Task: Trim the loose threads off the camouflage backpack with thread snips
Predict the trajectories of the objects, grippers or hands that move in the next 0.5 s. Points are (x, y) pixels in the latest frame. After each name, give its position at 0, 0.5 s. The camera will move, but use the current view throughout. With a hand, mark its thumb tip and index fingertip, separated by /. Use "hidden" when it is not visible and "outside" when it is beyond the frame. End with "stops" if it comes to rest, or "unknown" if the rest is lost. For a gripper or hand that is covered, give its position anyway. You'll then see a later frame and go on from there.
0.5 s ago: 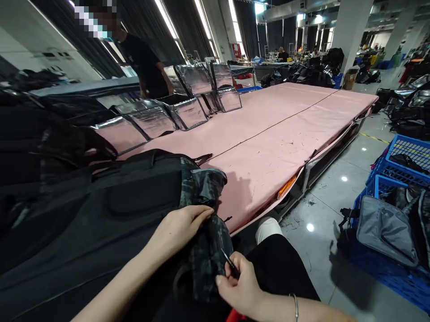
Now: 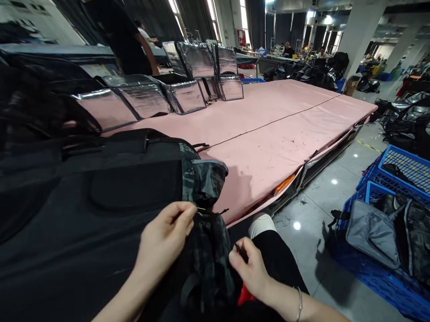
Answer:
camouflage backpack: (107, 224) (105, 235)
black thread snips with red ribbon: (241, 253) (238, 232)
left hand: (196, 208)/(195, 216) (168, 267)/(187, 291)
right hand: (229, 256)/(237, 257) (220, 250)/(234, 240)

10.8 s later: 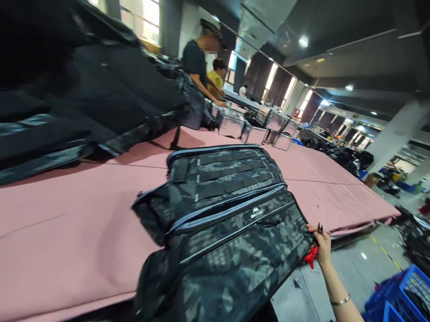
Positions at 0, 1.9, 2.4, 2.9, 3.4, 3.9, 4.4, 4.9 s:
camouflage backpack: (222, 233) (233, 244) (239, 244) (245, 243) (246, 242) (243, 242) (245, 242) (250, 243)
black thread snips with red ribbon: (320, 231) (325, 232) (265, 245) (240, 239) (237, 239) (235, 239) (240, 243) (242, 261)
right hand: (315, 232)/(310, 233) (314, 237)/(312, 238) (271, 249)/(261, 240) (242, 242)/(237, 238) (232, 247)/(236, 240) (234, 246)/(236, 245) (240, 246)/(238, 244) (230, 262)/(224, 271)

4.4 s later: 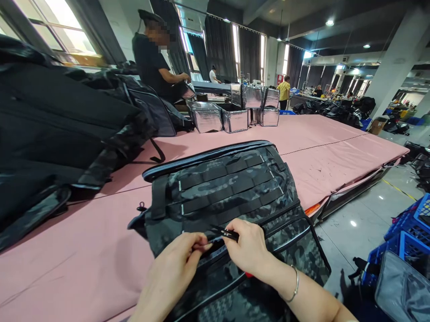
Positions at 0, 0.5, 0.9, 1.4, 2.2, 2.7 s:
black thread snips with red ribbon: (226, 233) (227, 251) (228, 234) (229, 241) (226, 255) (223, 256)
left hand: (197, 247)/(203, 249) (192, 260)/(201, 258) (195, 261)/(203, 258) (202, 245)/(202, 249) (193, 245)/(194, 245) (200, 241)/(199, 245)
right hand: (227, 236)/(225, 235) (213, 257)/(209, 266) (216, 241)/(211, 250) (217, 247)/(216, 258) (221, 262)/(224, 257) (220, 263)/(225, 259)

